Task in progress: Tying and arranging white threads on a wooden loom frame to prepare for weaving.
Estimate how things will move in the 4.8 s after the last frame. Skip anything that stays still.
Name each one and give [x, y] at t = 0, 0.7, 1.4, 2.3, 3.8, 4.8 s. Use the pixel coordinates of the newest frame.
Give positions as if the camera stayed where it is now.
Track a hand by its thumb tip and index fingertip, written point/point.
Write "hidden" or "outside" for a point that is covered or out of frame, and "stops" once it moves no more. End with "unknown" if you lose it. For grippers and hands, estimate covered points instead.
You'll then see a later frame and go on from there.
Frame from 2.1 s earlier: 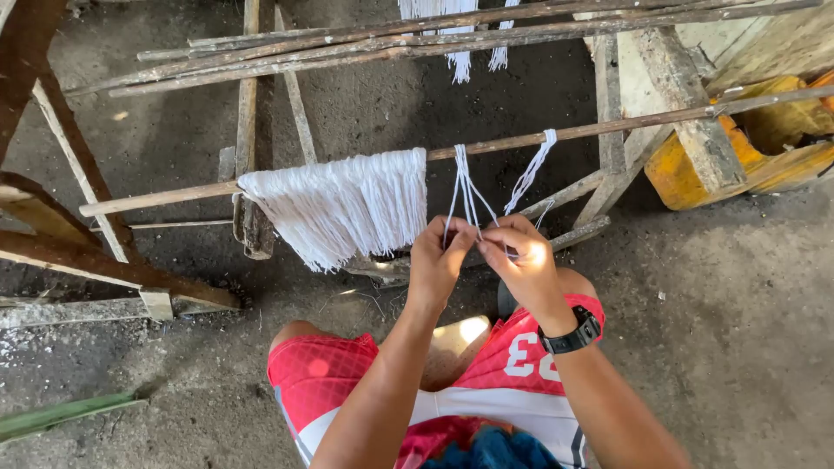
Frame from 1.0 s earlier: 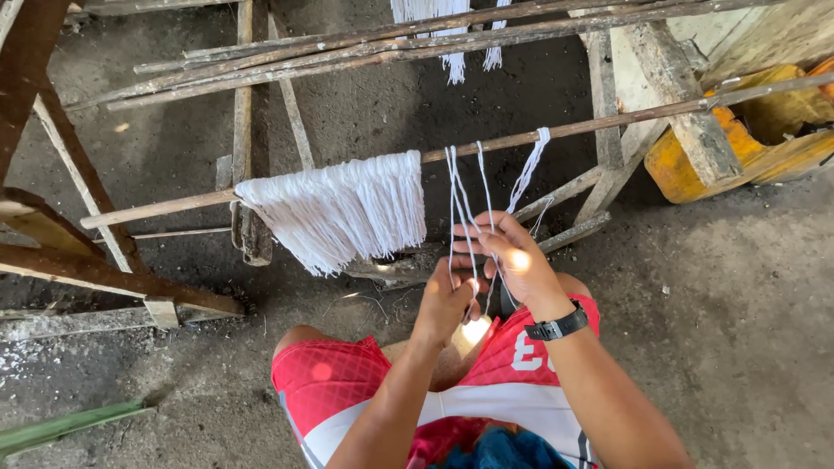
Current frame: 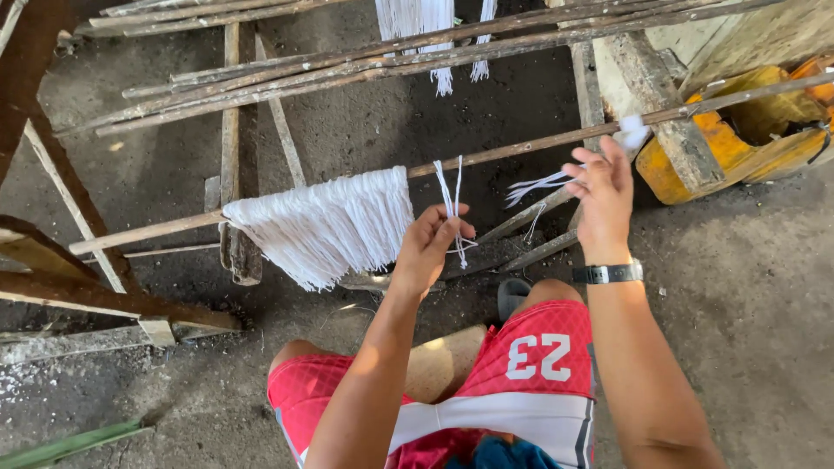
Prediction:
small bundle of white threads: [573, 167] [615, 163] stops
loose white thread strands: [452, 208] [449, 225] [449, 193] [498, 210] [491, 214] [523, 202]
left hand: [455, 220]/[464, 211] [429, 264]/[426, 241] [404, 233]/[410, 208] [422, 222]/[412, 182] [476, 242]/[481, 247] [402, 201]/[422, 207]
right hand: [597, 159]/[603, 143] [449, 228]/[444, 216] [424, 204]/[425, 198] [489, 184]/[488, 184] [483, 218]/[479, 219] [524, 200]/[514, 203]

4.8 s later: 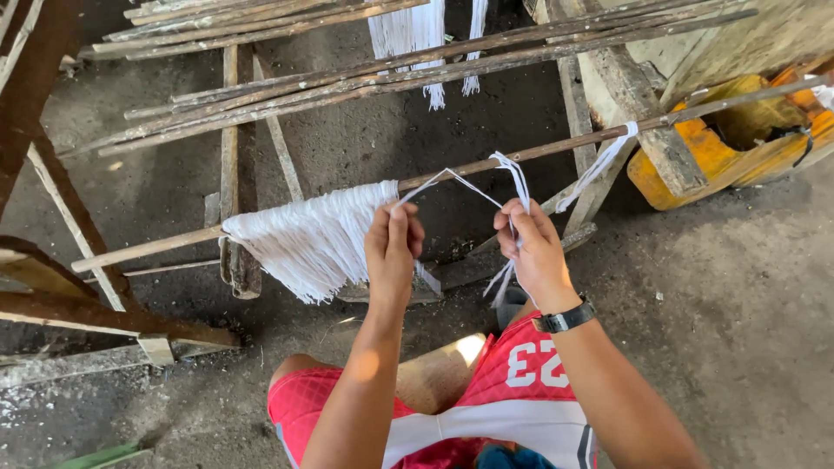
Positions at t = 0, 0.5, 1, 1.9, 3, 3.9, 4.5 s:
loose white thread strands: [513, 208] [510, 225] [509, 235] [504, 229] [497, 221] hidden hidden
left hand: [396, 210]/[416, 216] [430, 295]/[443, 301] [442, 329]/[438, 318] [513, 251]/[512, 248] [488, 251]/[490, 252] [402, 283]/[409, 281] [393, 238]/[403, 231]
right hand: [514, 207]/[505, 210] [508, 240]/[494, 232] [516, 281]/[491, 277] [504, 294]/[489, 293] [504, 211]/[493, 196] [568, 212]/[560, 216] [392, 210]/[396, 209]

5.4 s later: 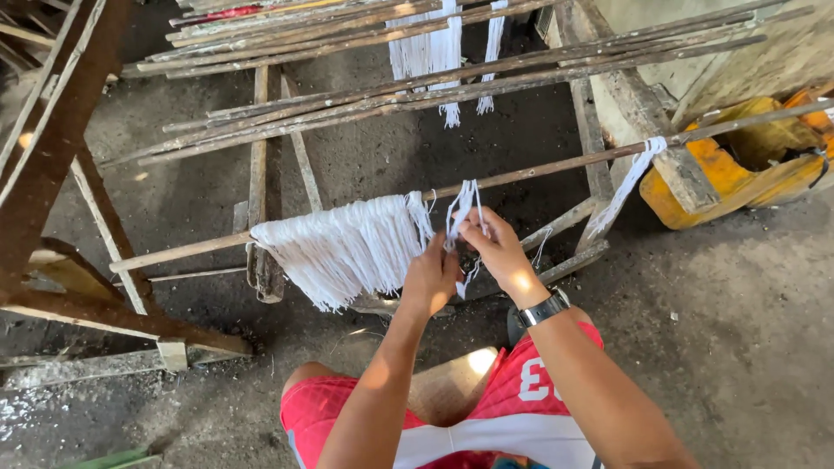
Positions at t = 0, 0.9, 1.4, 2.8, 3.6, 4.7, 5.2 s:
loose white thread strands: [463, 221] [480, 238] [475, 243] [470, 236] [470, 237] [518, 223] [511, 238]
left hand: [455, 254]/[453, 231] [450, 301]/[456, 296] [478, 248]/[478, 248] [469, 243]/[465, 249] [460, 243]/[458, 246] [441, 242]/[453, 243] [444, 260]/[446, 261]
right hand: [466, 225]/[471, 226] [485, 228]/[478, 225] [480, 237]/[481, 230] [471, 225]/[471, 228] [477, 218]/[473, 226] [530, 201]/[519, 203] [506, 250]/[495, 238]

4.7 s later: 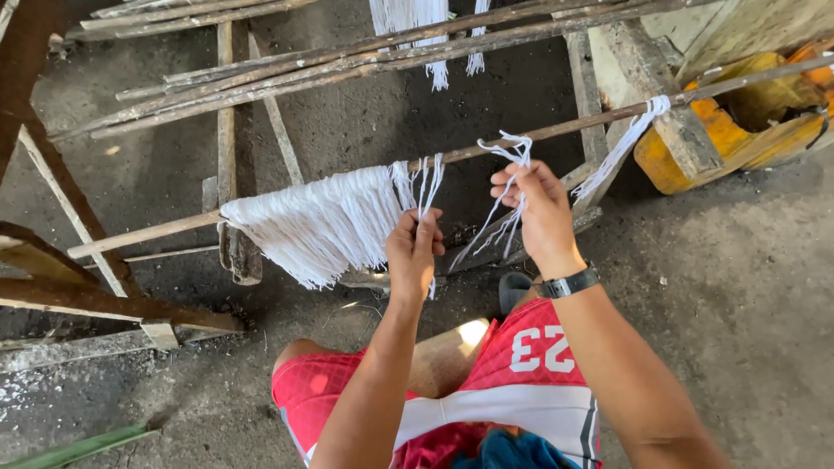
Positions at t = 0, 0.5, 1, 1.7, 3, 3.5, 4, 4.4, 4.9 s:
loose white thread strands: [508, 193] [501, 209] [473, 210] [461, 207] [478, 207] [488, 212] [482, 216] stops
left hand: [427, 216]/[440, 217] [430, 234]/[434, 235] [453, 240]/[451, 243] [443, 214]/[446, 216] [460, 242]/[462, 245] [455, 292]/[454, 280] [440, 259]/[443, 250] [479, 226]/[477, 216] [483, 221]/[481, 229]
right hand: [520, 169]/[509, 171] [496, 222]/[484, 210] [454, 229]/[454, 219] [454, 227]/[452, 226] [468, 224]/[467, 218] [494, 212]/[468, 206] [497, 231]/[491, 227] [485, 238]/[487, 232] [481, 238]/[482, 223]

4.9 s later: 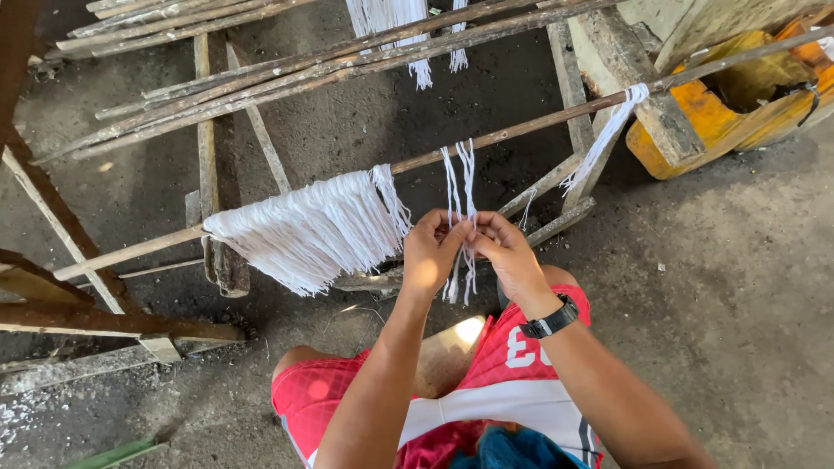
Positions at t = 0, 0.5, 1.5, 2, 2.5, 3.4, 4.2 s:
small bundle of white threads: [606, 137] [606, 137] [606, 137] [606, 137] [606, 137] [597, 145] [592, 150]
loose white thread strands: [460, 215] [462, 212] [454, 199] [472, 194] hidden hidden hidden
left hand: [467, 221]/[466, 228] [464, 226]/[459, 234] [459, 234]/[466, 228] [439, 292]/[428, 270] [376, 203]/[368, 172] [374, 71]/[366, 58] unknown
right hand: [466, 237]/[467, 222] [471, 233]/[469, 221] [496, 179]/[489, 164] [483, 150]/[482, 136] [652, 91]/[660, 69] [636, 110]/[638, 84] [612, 107]/[638, 97]

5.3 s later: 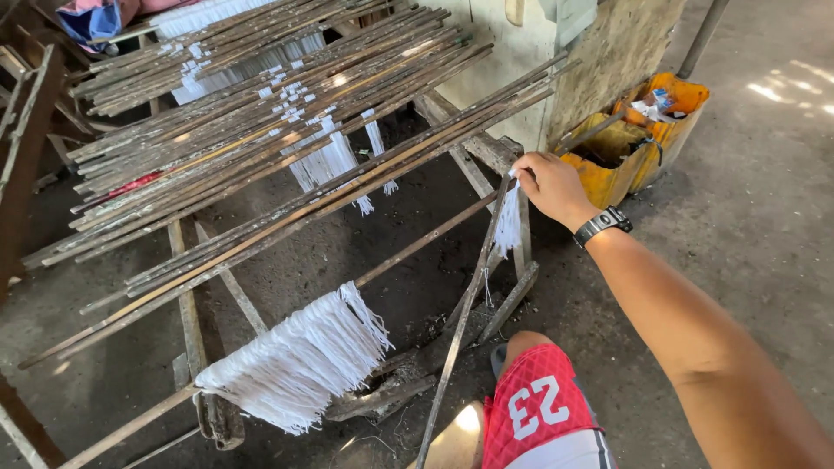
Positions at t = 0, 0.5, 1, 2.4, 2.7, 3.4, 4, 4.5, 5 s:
wooden rod draped with white threads: [384, 266] [384, 266] [384, 266] [379, 247] [385, 261] stops
small bundle of white threads: [508, 215] [516, 217] [510, 226] outside [818, 175] [674, 207] [373, 63] [379, 38] [362, 163]
gray speckled wooden stick: [463, 319] [467, 320] [482, 314] [773, 251] [755, 262] [589, 256] [197, 61] [274, 27] [303, 149]
right hand: [517, 171]/[518, 173] [521, 174]/[522, 174] [514, 177]/[503, 177] outside outside [703, 134]/[678, 132] [531, 183]/[537, 153] [533, 178]/[536, 151] [528, 181]/[532, 147]

